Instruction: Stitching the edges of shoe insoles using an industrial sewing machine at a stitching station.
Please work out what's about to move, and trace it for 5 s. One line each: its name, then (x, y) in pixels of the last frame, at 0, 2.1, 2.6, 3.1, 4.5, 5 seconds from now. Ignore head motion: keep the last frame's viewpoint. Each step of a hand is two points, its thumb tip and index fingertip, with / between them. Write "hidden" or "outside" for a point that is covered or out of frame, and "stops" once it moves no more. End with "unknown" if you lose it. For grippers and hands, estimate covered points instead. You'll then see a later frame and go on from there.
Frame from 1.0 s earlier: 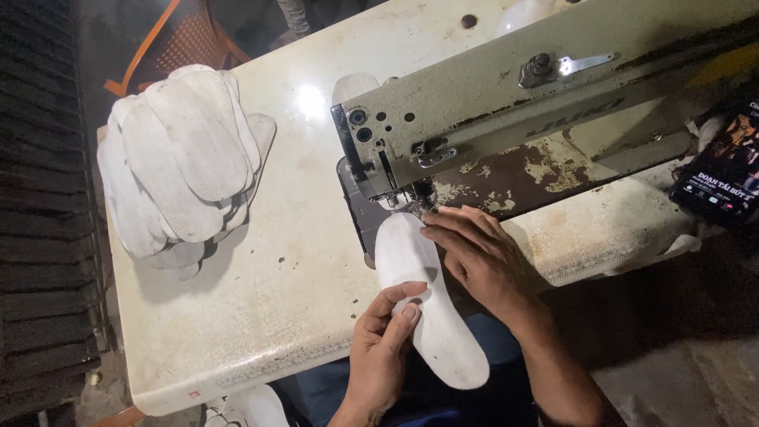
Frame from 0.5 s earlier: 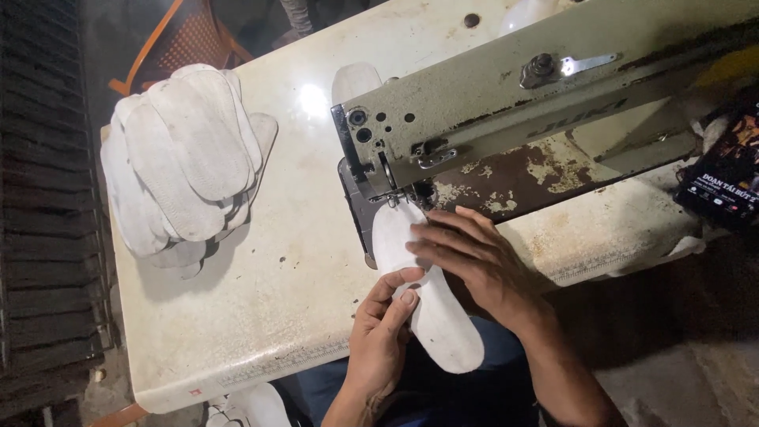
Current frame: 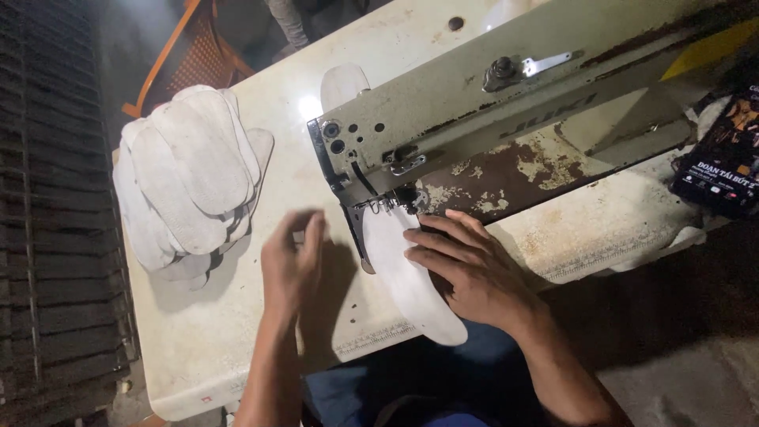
white shoe insole: (406, 273) (385, 220) (374, 213) (369, 205) hidden hidden
right hand: (429, 268)/(409, 260) (424, 264)/(398, 258) (418, 258)/(397, 254) (411, 258)/(397, 252) unknown

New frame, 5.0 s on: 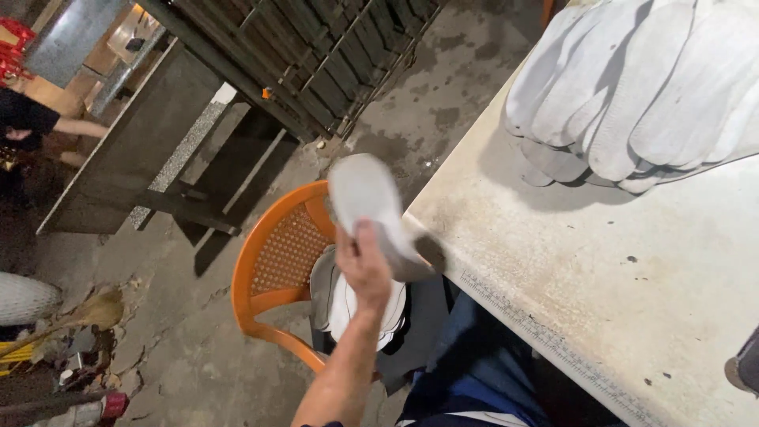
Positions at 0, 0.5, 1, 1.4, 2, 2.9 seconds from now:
white shoe insole: (375, 219) outside outside outside outside outside
left hand: (367, 223)/(365, 204) outside outside outside outside outside

